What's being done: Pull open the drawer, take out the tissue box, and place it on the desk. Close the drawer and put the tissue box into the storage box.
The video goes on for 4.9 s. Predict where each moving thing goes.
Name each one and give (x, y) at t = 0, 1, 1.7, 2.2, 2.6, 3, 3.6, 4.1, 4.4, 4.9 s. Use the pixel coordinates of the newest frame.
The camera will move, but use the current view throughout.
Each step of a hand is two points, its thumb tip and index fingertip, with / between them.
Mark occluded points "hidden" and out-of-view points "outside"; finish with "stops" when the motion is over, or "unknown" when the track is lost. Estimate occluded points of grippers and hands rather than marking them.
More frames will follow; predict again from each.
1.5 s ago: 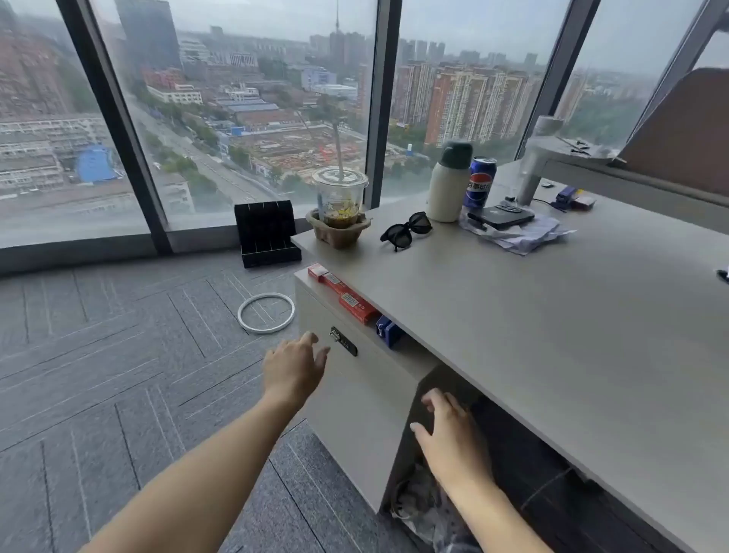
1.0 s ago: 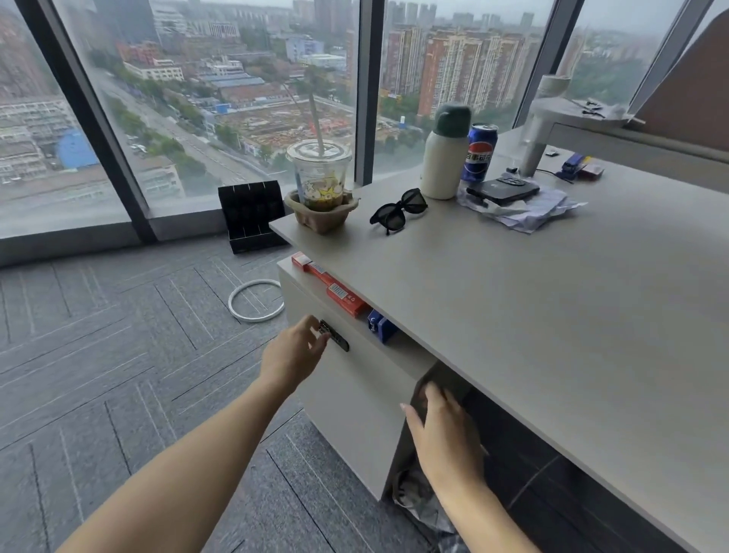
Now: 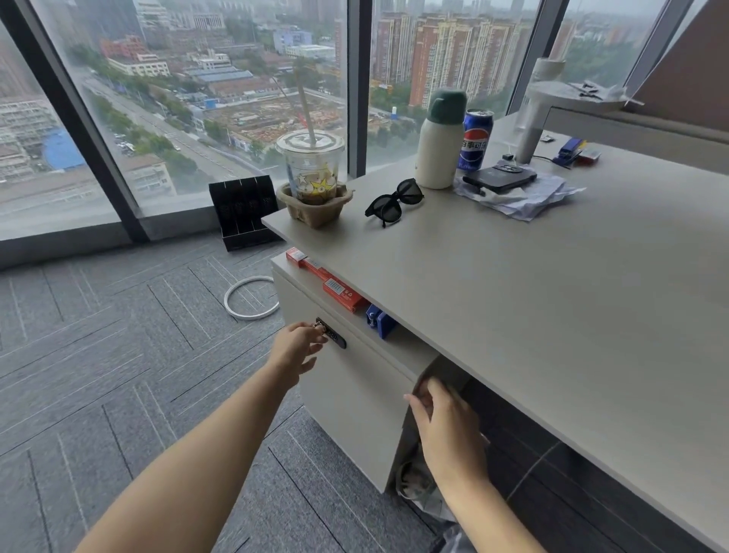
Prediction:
light grey cabinet drawer: (338, 339) (261, 419) (280, 425) (280, 425) (280, 425) (280, 425) (280, 425) (280, 425) (280, 425) (252, 430)
green tissue pack: hidden (230, 398) (228, 387) (249, 383) (266, 351) (253, 285) (535, 321) stops
left hand: (322, 336)/(322, 330) (186, 438)/(184, 437) (223, 375)/(233, 339) (229, 400)/(254, 340) (245, 380)/(258, 308) (238, 328)/(226, 225) (505, 342)/(517, 246) (450, 306)/(446, 235) (237, 388)/(222, 323) (218, 509)/(168, 431)
right hand: (407, 393)/(422, 406) (273, 520)/(295, 506) (227, 414)/(273, 358) (257, 413)/(286, 344) (280, 376)/(289, 312) (288, 319)/(286, 230) (564, 363)/(590, 271) (543, 319)/(563, 262) (348, 395)/(353, 350) outside/(232, 532)

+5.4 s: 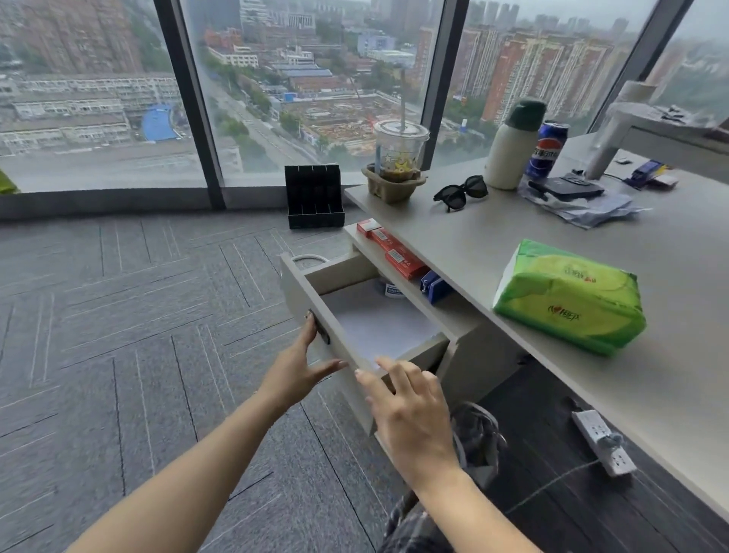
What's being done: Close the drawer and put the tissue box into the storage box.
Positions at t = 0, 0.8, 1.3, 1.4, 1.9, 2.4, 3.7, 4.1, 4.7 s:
light grey cabinet drawer: (347, 328) (398, 304) (434, 288) (434, 288) (434, 288) (434, 288) hidden hidden hidden
green tissue pack: (569, 296) (569, 296) (569, 296) (569, 296) (573, 295) outside outside outside outside
left hand: (348, 365)/(311, 309) (415, 332)/(384, 285) (392, 334)/(388, 302) (411, 304)/(411, 277) (540, 313)/(548, 224) (703, 285)/outside outside outside outside
right hand: (375, 407)/(362, 374) (443, 353)/(453, 363) (422, 351)/(432, 355) (431, 321)/(443, 315) (584, 321)/(616, 251) outside outside outside unknown

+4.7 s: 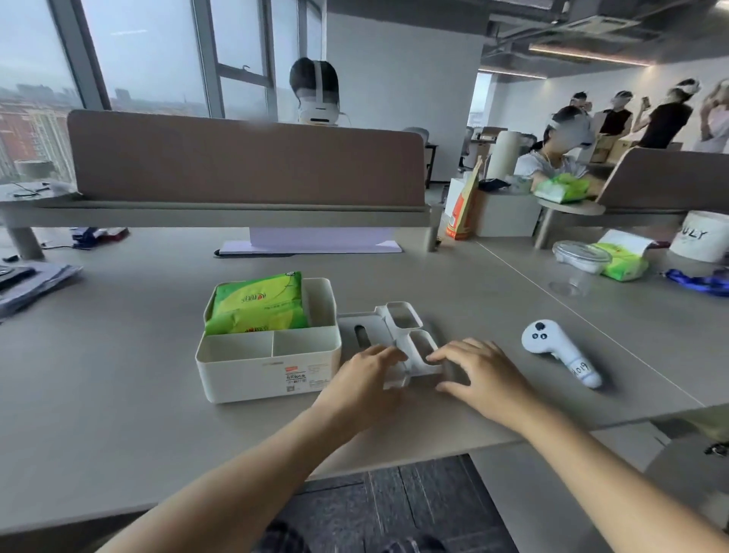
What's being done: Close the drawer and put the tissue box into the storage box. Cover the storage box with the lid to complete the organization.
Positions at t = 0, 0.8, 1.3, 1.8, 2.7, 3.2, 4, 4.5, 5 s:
white slotted storage box lid: (387, 340) (442, 308) (406, 235) (303, 214) (267, 300) (276, 307) (275, 307) (273, 313) (270, 313)
left hand: (402, 387)/(408, 356) (429, 331)/(402, 261) (403, 283)/(331, 230) (272, 247)/(252, 214) (222, 315)/(214, 313) (230, 316)/(203, 269) (221, 310)/(219, 284) (220, 316)/(219, 292) (234, 303)/(222, 264)
right hand: (436, 390)/(429, 362) (495, 284)/(483, 282) (492, 241)/(477, 246) (377, 234)/(374, 208) (323, 294)/(325, 296) (335, 311)/(334, 292) (334, 308)/(336, 300) (331, 314)/(329, 306) (300, 300)/(312, 288)

